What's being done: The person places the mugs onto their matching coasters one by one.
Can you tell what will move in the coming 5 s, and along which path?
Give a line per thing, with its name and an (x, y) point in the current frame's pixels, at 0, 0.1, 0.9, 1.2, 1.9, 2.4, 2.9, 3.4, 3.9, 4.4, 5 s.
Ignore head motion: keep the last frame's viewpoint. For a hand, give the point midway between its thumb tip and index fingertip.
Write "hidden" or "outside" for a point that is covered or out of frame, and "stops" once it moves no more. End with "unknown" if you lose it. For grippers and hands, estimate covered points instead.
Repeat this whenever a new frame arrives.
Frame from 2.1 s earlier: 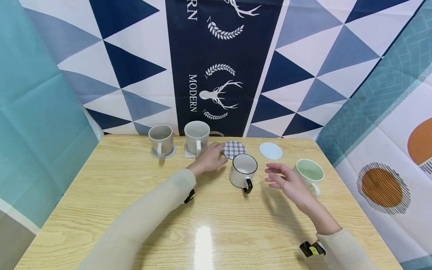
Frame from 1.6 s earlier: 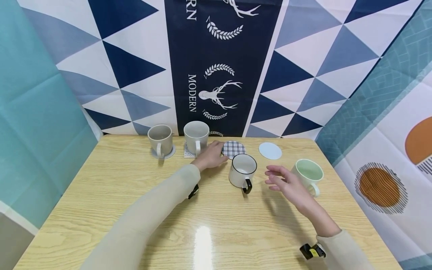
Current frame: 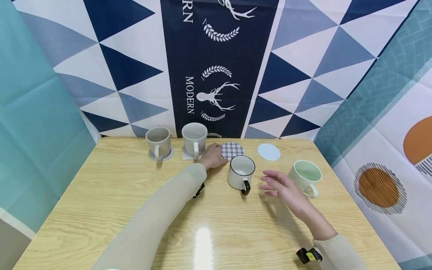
white mug with black rim and handle: (241, 173) (241, 173) (241, 173) (241, 173) (241, 173) (241, 172) (245, 159) (241, 147) (238, 142) stops
right hand: (272, 174) (271, 175) (261, 181) (257, 182) (250, 186) (253, 185) (256, 171) (252, 158) (247, 151) (244, 149) (243, 150)

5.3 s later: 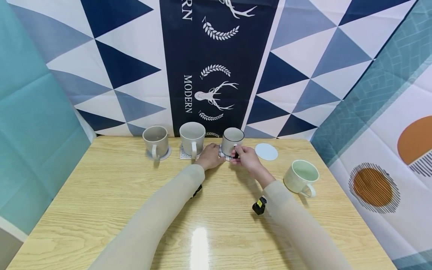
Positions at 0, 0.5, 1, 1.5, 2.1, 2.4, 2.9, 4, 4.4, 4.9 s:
left hand: (229, 152) (229, 152) (228, 151) (232, 150) (246, 153) (253, 158) (263, 161) (275, 156) (274, 156) (269, 155)
right hand: (241, 150) (240, 150) (258, 149) (287, 156) (306, 167) (311, 173) (322, 178) (327, 184) (325, 186) (324, 189)

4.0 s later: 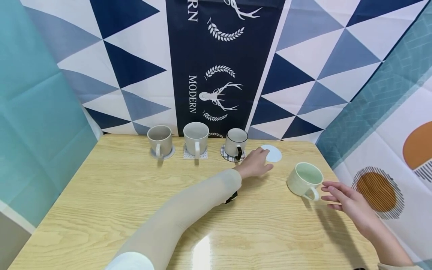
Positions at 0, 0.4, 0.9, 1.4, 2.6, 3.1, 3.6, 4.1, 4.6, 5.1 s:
pale green mug: (305, 179) (305, 179) (305, 179) (305, 179) (305, 179) (303, 177) (301, 175) (294, 164) (285, 152) (277, 146)
right hand: (331, 186) (329, 189) (328, 192) (325, 194) (321, 195) (316, 194) (313, 192) (311, 180) (299, 163) (290, 155)

